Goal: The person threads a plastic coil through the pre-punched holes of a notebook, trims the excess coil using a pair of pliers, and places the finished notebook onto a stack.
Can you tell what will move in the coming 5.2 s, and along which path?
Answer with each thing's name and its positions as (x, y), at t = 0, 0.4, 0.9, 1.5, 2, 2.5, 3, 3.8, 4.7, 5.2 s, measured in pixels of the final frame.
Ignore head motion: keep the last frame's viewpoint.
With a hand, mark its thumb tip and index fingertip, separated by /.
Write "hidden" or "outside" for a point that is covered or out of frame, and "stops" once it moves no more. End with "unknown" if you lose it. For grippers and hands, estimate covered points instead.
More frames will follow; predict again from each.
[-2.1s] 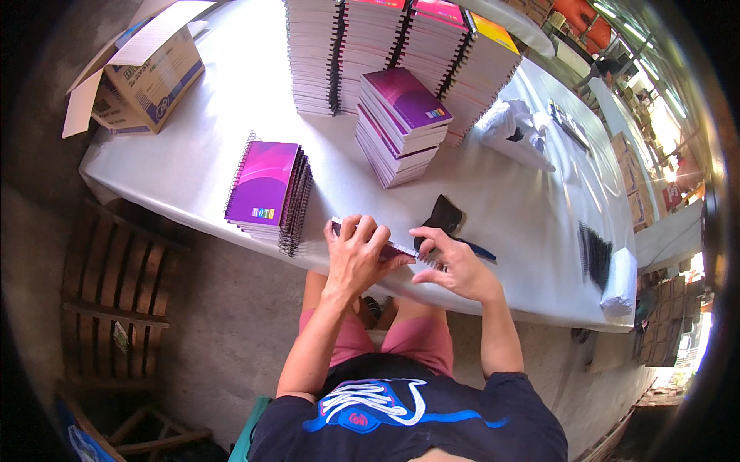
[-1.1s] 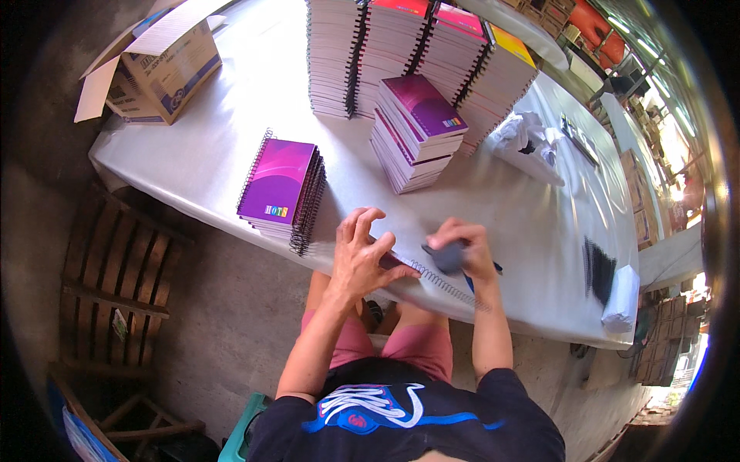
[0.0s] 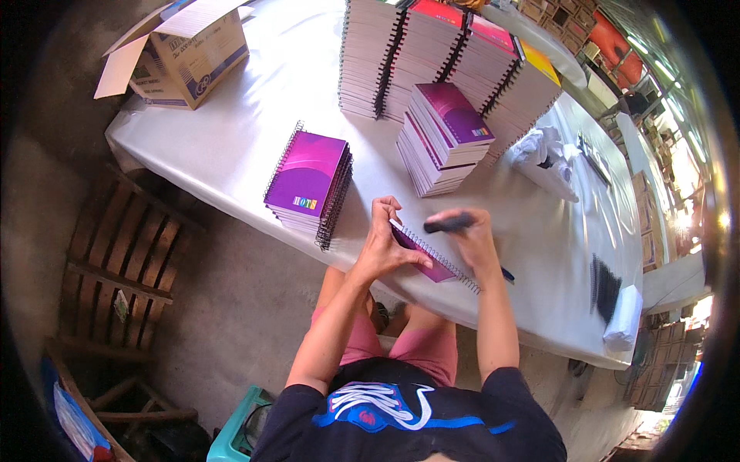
purple notebook: (421, 255) (422, 254) (423, 237) (417, 212) (405, 223) (334, 171) (315, 171) (309, 166) stops
purple notebook: (453, 113) (453, 113) (453, 113) (453, 113) (453, 113) (453, 113) (453, 113) (452, 111) (396, 240) (399, 237)
black rubber pad: (450, 223) (433, 218) (495, 228) stops
blue-handled pliers: (505, 274) (505, 274) (482, 269) (449, 279) (475, 268) (495, 270) stops
bunch of black coils: (605, 289) (605, 289) (605, 289) (605, 289) (605, 289) (605, 289) (605, 289) (605, 289) (607, 285) (582, 273)
black plastic coil: (438, 258) (433, 250) (433, 227) (439, 214) (409, 206) (372, 177) (285, 153) (284, 154) hidden hidden
left hand: (431, 265)/(395, 209) (427, 254)/(393, 213) (411, 236)/(404, 228) (420, 248)/(415, 233) (371, 230)/(338, 216) (251, 193)/(239, 162) (275, 177)/(283, 169) (458, 175)/(440, 130) (408, 257)/(398, 233) (423, 249)/(407, 230)
right hand: (437, 227)/(430, 217) (446, 222)/(441, 210) (473, 282)/(492, 260) (430, 294)/(439, 261) (465, 279)/(479, 259) (343, 160)/(358, 101) (325, 155)/(350, 133) (465, 116)/(474, 111) (590, 267)/(605, 266) (558, 249)/(571, 248)

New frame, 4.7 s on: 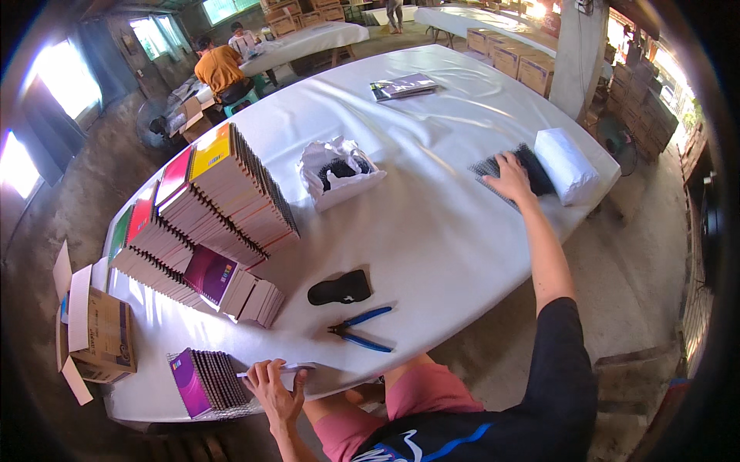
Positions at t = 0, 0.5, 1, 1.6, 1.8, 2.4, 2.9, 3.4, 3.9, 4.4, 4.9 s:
purple notebook: (283, 370) (284, 365) (289, 365) (295, 366) (297, 364) (296, 364) (300, 372) (303, 369) (308, 367) (313, 364) (308, 366)
black rubber pad: (340, 289) (340, 289) (340, 289) (340, 289) (340, 289) (340, 289) (336, 281) (329, 340) (309, 362) (289, 345) (341, 280)
bunch of black coils: (518, 173) (478, 203) (454, 225) stops
black plastic coil: hidden hidden (408, 186) (321, 354) (320, 354) (316, 357) (340, 369) (335, 362) (331, 367) (318, 362) (303, 357)
left hand: (303, 371)/(281, 363) (312, 354)/(283, 356) (321, 349)/(298, 356) (327, 354)/(303, 359) (329, 354)/(304, 358) (325, 358)/(302, 360) (324, 368)/(290, 365) (325, 367)/(292, 364) (323, 367)/(281, 355) (327, 368)/(273, 357) (283, 360)/(281, 361)
right hand: (489, 177)/(503, 155) (442, 207)/(454, 189) (420, 197)/(409, 183) (331, 350)/(323, 349) (329, 351)/(318, 348) (329, 355)/(316, 342) (357, 286)/(335, 276) (328, 343)/(309, 347) (317, 341)/(295, 344) (303, 348)/(285, 349) (365, 282)/(350, 255)

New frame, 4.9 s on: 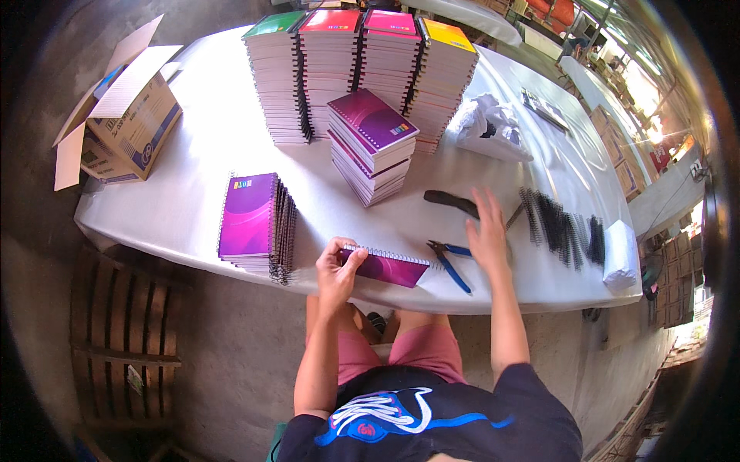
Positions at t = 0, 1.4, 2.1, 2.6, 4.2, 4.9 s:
purple notebook: (385, 267) (345, 239) (250, 216) stops
purple notebook: (372, 119) (372, 119) (372, 119) (372, 119) (363, 269) (371, 266)
black plastic coil: (391, 255) (338, 231) (226, 212) (225, 214) hidden hidden
left hand: (362, 248)/(357, 247) (325, 264)/(308, 275) (225, 236)/(218, 233) (201, 251)/(204, 224) (405, 272)/(379, 266) (410, 275)/(382, 262)
right hand: (468, 224)/(474, 195) (436, 276)/(443, 253) (266, 181)/(265, 160) (282, 163)/(283, 138) (419, 270)/(413, 257) (419, 277)/(411, 260)

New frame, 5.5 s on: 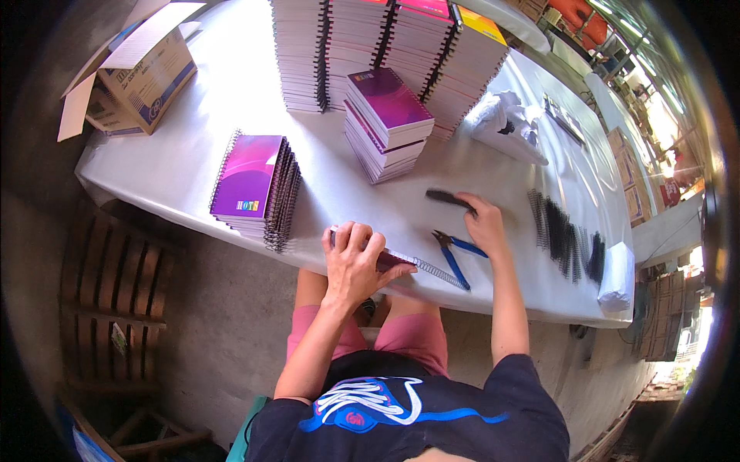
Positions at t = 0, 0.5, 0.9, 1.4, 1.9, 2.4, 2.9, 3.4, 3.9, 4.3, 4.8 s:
purple notebook: (376, 252) (374, 258) (376, 254) (372, 247) (390, 252) (393, 230) (387, 220) (374, 209) (375, 209) (369, 217) (326, 231)
black rubber pad: (452, 201) (433, 243) (420, 234) (396, 251) (377, 224) (453, 208) stops
blue-handled pliers: (454, 252) (454, 252) (454, 252) (454, 252) (454, 252) (451, 253) (409, 270) (401, 265) (400, 264) (390, 271) (454, 257)
black plastic coil: (436, 271) (434, 275) (417, 265) (422, 264) (399, 250) (394, 223) (384, 215) (379, 209) (382, 206) (372, 212) (318, 211)
left hand: (409, 269)/(380, 246) (397, 270)/(376, 250) (402, 268)/(369, 244) (397, 259)/(348, 220) (393, 258)/(347, 222) (370, 231)/(357, 235) (368, 233)/(357, 223) (365, 236)/(359, 221) (365, 237)/(361, 223) (359, 233)/(347, 223) (254, 249)/(221, 222)
right hand: (456, 214)/(453, 199) (432, 258)/(424, 253) (414, 241)/(405, 233) (396, 233)/(383, 225) (402, 220)/(388, 209) (444, 263)/(459, 236) (398, 281)/(406, 249) (394, 281)/(397, 249) (394, 283)/(395, 252) (404, 279)/(396, 257) (360, 253)/(424, 153)

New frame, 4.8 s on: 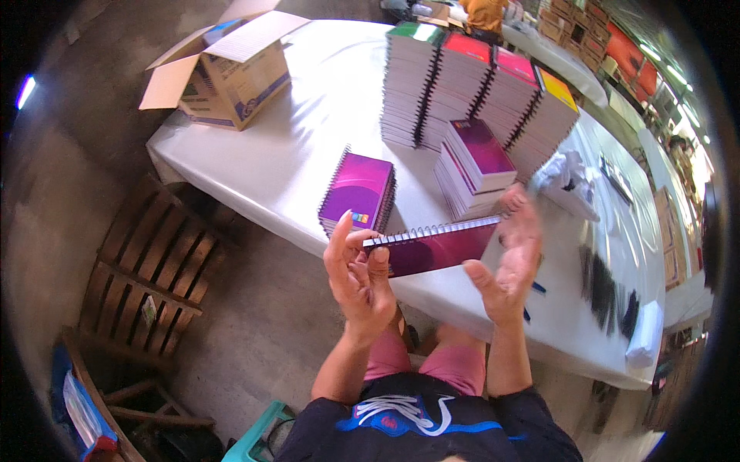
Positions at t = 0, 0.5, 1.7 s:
purple notebook: (435, 249) (362, 212) (384, 172)
black plastic coil: (432, 231) (406, 205) (361, 166)
left hand: (375, 251)/(350, 222) (364, 157)/(339, 87) (415, 241)/(387, 194)
right hand: (464, 269)/(520, 199) (369, 193)/(390, 90) (504, 155)/(515, 155)

